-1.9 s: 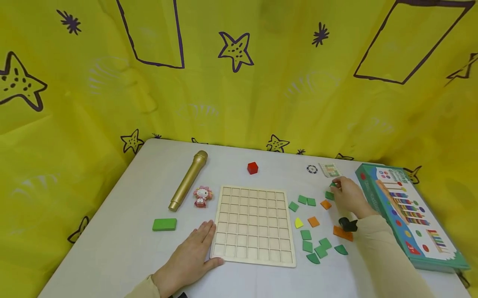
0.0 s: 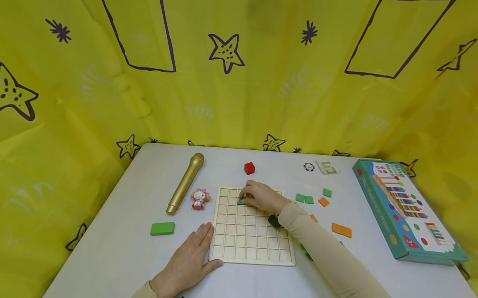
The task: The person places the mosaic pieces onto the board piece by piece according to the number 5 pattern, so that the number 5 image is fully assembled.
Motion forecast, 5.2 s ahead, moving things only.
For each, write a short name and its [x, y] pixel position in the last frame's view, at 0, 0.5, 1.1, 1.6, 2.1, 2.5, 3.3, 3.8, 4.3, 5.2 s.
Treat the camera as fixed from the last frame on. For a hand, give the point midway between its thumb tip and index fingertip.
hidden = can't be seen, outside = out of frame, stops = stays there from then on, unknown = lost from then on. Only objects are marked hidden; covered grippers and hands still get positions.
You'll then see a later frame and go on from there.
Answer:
green square tile: [300, 198] [300, 198] [300, 196] [288, 192] [251, 200] stops
green square tile: [309, 199] [309, 199] [309, 199] [309, 199] [309, 199] [309, 199] [308, 199] [308, 195] [278, 195] [258, 201]
right hand: [243, 202] [258, 191] [304, 198] [291, 194] [256, 203] [254, 205] [311, 200] [311, 197] [281, 198] [263, 206]

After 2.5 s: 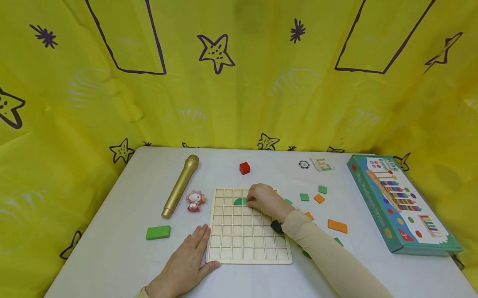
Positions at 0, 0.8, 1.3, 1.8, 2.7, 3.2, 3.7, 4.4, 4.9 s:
green square tile: [304, 197] [303, 196] [303, 193] [273, 194] [254, 201] stops
green square tile: [323, 190] [323, 190] [323, 190] [323, 190] [323, 190] [323, 189] [322, 189] [293, 181] [265, 199]
right hand: [250, 205] [307, 197] [306, 194] [276, 197] [259, 206] [308, 188] [326, 192] [295, 185] [268, 201]

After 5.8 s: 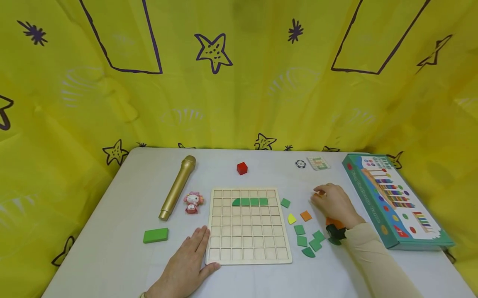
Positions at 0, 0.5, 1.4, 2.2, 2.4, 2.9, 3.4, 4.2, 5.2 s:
orange square tile: [313, 196] [310, 194] [236, 210] stops
orange square tile: [305, 216] [305, 216] [305, 216] [305, 216] [305, 216] [305, 216] [289, 204] [235, 220] [237, 219]
right hand: [315, 196] [310, 196] [240, 213] [264, 207] [296, 204] [308, 217] [293, 206] [239, 223] [323, 215]

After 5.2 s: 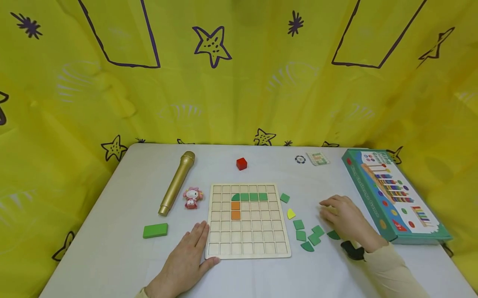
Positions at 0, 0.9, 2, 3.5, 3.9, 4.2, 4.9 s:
orange square tile: hidden [293, 203] [244, 214] stops
orange square tile: [339, 220] [339, 220] [339, 220] [289, 206] [255, 213] stops
right hand: [321, 210] [296, 207] [248, 220] [292, 209] [260, 216] [258, 218] [293, 208]

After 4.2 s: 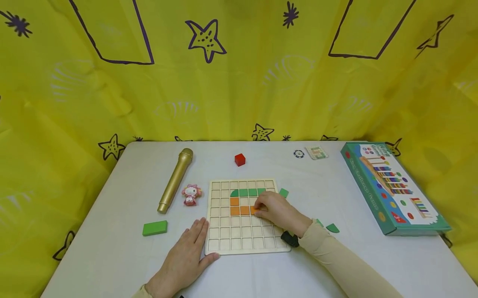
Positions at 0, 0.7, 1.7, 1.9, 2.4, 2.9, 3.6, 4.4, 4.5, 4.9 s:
yellow quarter-circle tile: [290, 208] [290, 208] [290, 203] [283, 201] [263, 209] stops
green square tile: [284, 193] [284, 193] [284, 193] [284, 193] [284, 193] [284, 193] [283, 192] [268, 214] [266, 218] [265, 219]
right hand: [257, 213] [292, 204] [292, 205] [285, 204] [266, 210] [268, 212] [289, 193] [275, 217] [273, 222] [271, 225]

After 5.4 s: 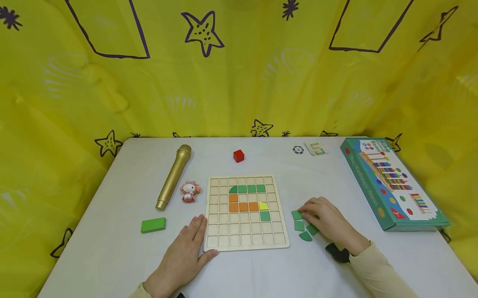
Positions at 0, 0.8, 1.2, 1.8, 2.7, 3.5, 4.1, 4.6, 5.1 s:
green square tile: [297, 214] [285, 211] [266, 226] stops
green square tile: [316, 220] [316, 220] [316, 220] [314, 218] [311, 216] [258, 238] stops
right hand: [303, 214] [289, 215] [272, 231] [290, 219] [313, 218] [261, 241] [262, 243] [304, 235] [306, 239]

